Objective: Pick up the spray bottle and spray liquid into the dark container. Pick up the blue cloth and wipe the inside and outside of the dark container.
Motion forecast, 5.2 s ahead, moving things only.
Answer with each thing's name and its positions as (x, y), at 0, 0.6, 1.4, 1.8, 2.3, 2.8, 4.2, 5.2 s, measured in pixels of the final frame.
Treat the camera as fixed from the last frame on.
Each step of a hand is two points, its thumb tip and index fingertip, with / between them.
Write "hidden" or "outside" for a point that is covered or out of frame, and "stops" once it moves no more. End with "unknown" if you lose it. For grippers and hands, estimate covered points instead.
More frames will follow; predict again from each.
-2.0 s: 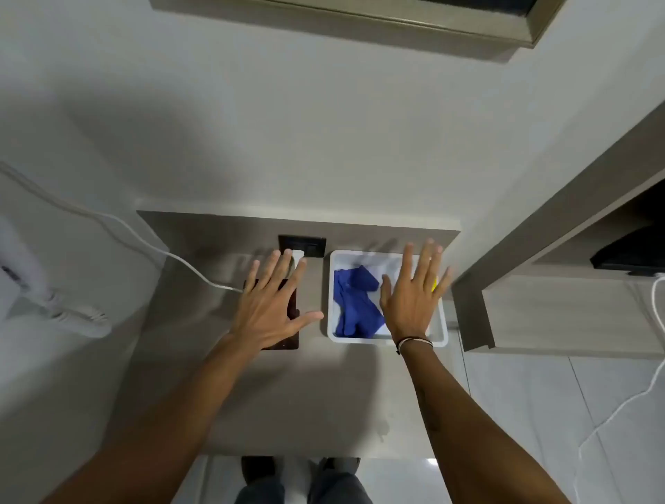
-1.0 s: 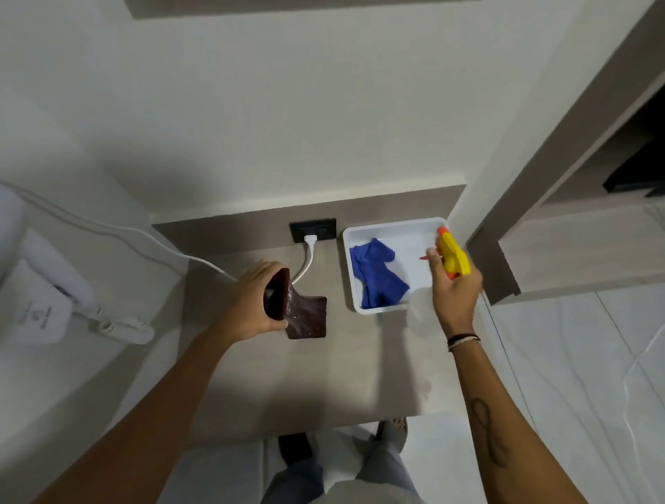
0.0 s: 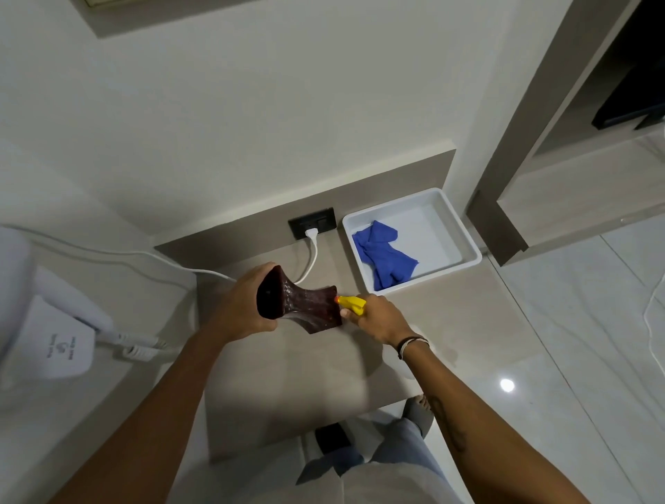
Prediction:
spray bottle with yellow trigger head: (372, 326) (353, 333) (380, 334) (361, 337) (373, 339) (365, 346) (435, 223) (433, 227)
dark red flared vase: (298, 301) (285, 307) (299, 306) (295, 306) (291, 311) (295, 306) (316, 301) (312, 302)
left hand: (276, 327)/(275, 268) (285, 294)/(269, 286) (274, 334)/(271, 270) (282, 300)/(265, 293) (276, 284)/(260, 278) (284, 309)/(268, 287) (333, 321)/(300, 269) (330, 325)/(302, 277)
right hand: (339, 308)/(345, 304) (308, 318)/(319, 319) (335, 318)/(345, 314) (317, 325)/(329, 324) (327, 324)/(340, 322) (318, 335)/(331, 332) (425, 216)/(433, 194) (376, 256)/(372, 226)

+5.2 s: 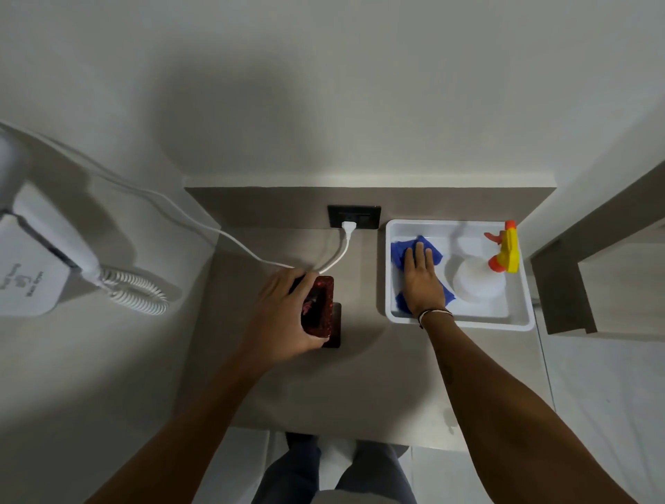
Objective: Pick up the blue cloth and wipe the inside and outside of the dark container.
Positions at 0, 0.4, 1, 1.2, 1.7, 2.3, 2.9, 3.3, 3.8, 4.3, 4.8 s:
dark red flared vase: (317, 311) (307, 315) (301, 321) (298, 317) (297, 322) (301, 330) (296, 324) (293, 323) (295, 332) (298, 322) (286, 320)
blue cloth: (419, 272) (378, 321) (279, 326) (332, 331) (348, 359) (274, 326) (342, 332) (352, 341) (351, 334) (304, 325) (326, 315)
left hand: (327, 342)/(317, 277) (293, 340)/(286, 277) (274, 343)/(277, 290) (281, 343)/(277, 281) (283, 324)/(274, 280) (274, 348)/(278, 293) (264, 350)/(265, 289) (266, 346)/(268, 290) (268, 374)/(273, 278) (265, 344)/(265, 292) (258, 349)/(253, 300)
right hand: (409, 277)/(417, 243) (389, 318)/(402, 280) (292, 361)/(288, 303) (315, 341)/(326, 296) (360, 366)/(365, 325) (281, 356)/(282, 299) (329, 354)/(337, 304) (344, 360)/(356, 311) (363, 336)/(370, 300) (308, 355)/(304, 304) (328, 352)/(325, 301)

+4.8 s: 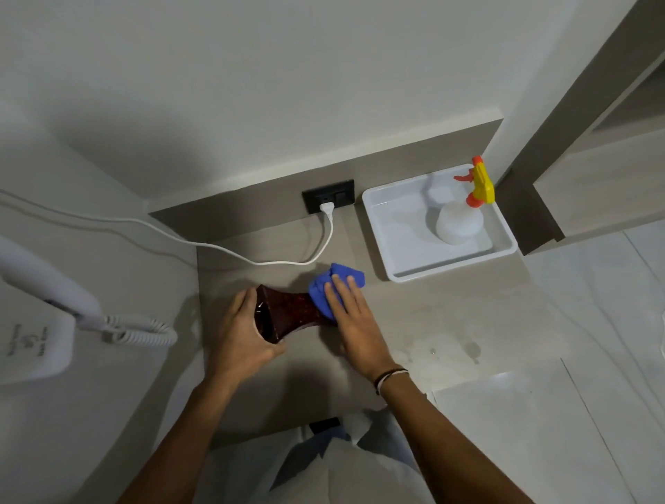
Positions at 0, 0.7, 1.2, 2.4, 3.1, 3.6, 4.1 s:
dark red flared vase: (302, 310) (313, 298) (304, 305) (318, 302) (307, 310) (313, 297) (338, 288)
blue cloth: (337, 294) (367, 310) (342, 300) (370, 302) (340, 308) (391, 287) (404, 233)
left hand: (284, 346)/(263, 301) (298, 315)/(262, 263) (283, 336)/(262, 282) (314, 319)/(282, 283) (289, 281)/(269, 302) (329, 298)/(283, 251) (363, 317)/(330, 253)
right hand: (349, 328)/(332, 281) (378, 309)/(376, 272) (347, 305)/(350, 259) (366, 314)/(361, 273) (329, 350)/(329, 291) (406, 282)/(397, 245) (392, 243)/(387, 218)

